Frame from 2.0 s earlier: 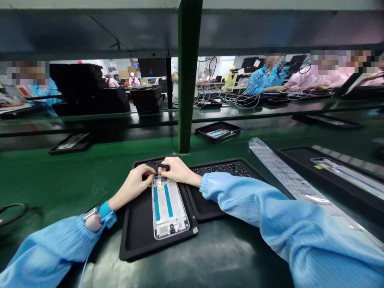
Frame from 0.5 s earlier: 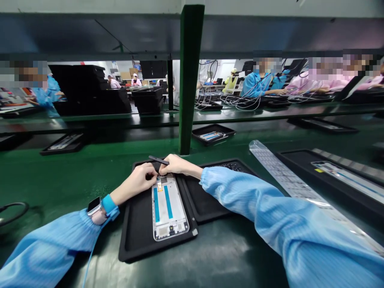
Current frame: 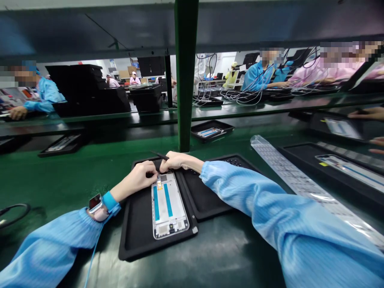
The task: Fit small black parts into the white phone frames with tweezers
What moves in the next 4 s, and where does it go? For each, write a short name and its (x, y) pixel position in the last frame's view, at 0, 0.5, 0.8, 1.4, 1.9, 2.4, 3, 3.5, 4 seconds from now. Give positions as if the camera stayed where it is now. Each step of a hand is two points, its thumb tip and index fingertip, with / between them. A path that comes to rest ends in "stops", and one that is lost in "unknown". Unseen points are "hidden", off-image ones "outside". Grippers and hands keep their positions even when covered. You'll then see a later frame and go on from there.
right hand: (163, 172)/(166, 170) (162, 171)/(164, 170) (161, 172)/(163, 170) (162, 172)/(164, 172) (153, 154)/(157, 161) (155, 163)/(157, 164) (155, 164)/(158, 165) (154, 168)/(155, 170) (155, 163)/(159, 165)

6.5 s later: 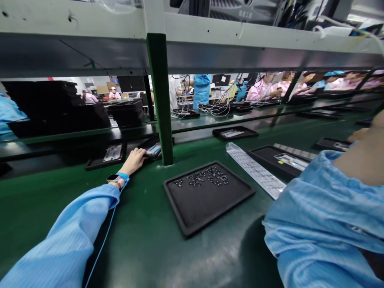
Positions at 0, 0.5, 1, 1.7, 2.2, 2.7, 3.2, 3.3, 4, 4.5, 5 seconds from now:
black tweezers: hidden hidden (193, 150) (185, 174) (192, 179) (196, 173) (150, 182) (150, 182) (150, 186) (145, 198) (144, 200)
black foam tray: (151, 150) (132, 176) (138, 230) (145, 233) (178, 252) stops
white phone frame: (154, 149) (141, 173) (152, 217) (136, 238) (152, 243) (154, 245) (162, 256) stops
left hand: (146, 158)/(146, 154) (138, 195)/(138, 192) (137, 235)/(145, 224) (144, 239)/(127, 264) (148, 206)/(146, 196) (148, 197)/(149, 196) (143, 197)/(148, 201) (143, 199)/(146, 203) (144, 194)/(145, 195) (132, 216)/(136, 209) (134, 215)/(138, 212)

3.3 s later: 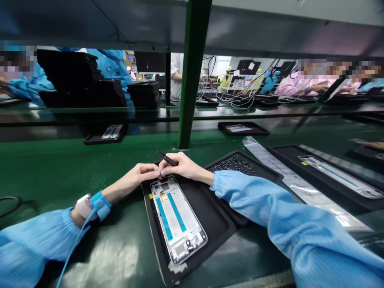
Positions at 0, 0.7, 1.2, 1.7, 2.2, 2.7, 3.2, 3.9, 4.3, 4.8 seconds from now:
black tweezers: (168, 159) (166, 164) (161, 173) (159, 175) (156, 179) (155, 186) (162, 164) (175, 155) (168, 161) (164, 165)
left hand: (160, 173)/(162, 177) (161, 169)/(160, 171) (149, 186)/(152, 181) (151, 186)/(154, 184) (152, 185)/(155, 183) (153, 187)/(157, 184) (153, 186)/(159, 186) (151, 187)/(157, 187) (152, 187)/(154, 188) (152, 187)/(154, 188)
right hand: (162, 174)/(161, 171) (162, 168)/(162, 169) (162, 180)/(160, 181) (163, 181)/(161, 182) (162, 184)/(161, 182) (162, 187)/(161, 183) (163, 179)/(161, 181) (165, 152)/(164, 168) (157, 170)/(160, 170) (155, 174)/(158, 176)

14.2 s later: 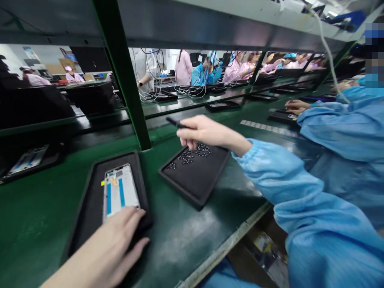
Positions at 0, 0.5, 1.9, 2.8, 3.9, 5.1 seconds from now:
black tweezers: (153, 158) (172, 160) (173, 160) (174, 174) (132, 173) (132, 180)
black foam tray: (111, 210) (141, 223) (139, 229) stops
white phone frame: (121, 194) (144, 212) stops
left hand: (145, 233)/(147, 214) (142, 237)/(152, 215) (122, 195)/(124, 195) (120, 186)/(123, 186) (123, 184)/(126, 185) (125, 188)/(129, 185)

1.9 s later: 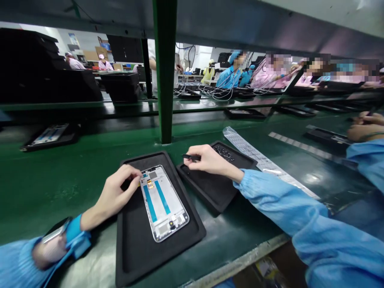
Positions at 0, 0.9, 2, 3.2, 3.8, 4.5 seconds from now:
black tweezers: (191, 158) (189, 171) (150, 161) (149, 168) (153, 163) (150, 153)
left hand: (140, 180)/(142, 180) (139, 171)/(141, 172) (141, 170)/(143, 172) (142, 174)/(146, 172) (143, 174)/(147, 175) (148, 175)/(146, 179)
right hand: (187, 165)/(186, 165) (186, 174)/(184, 174) (145, 166)/(146, 168) (152, 172)/(149, 170) (150, 168)/(152, 170) (147, 162)/(150, 166)

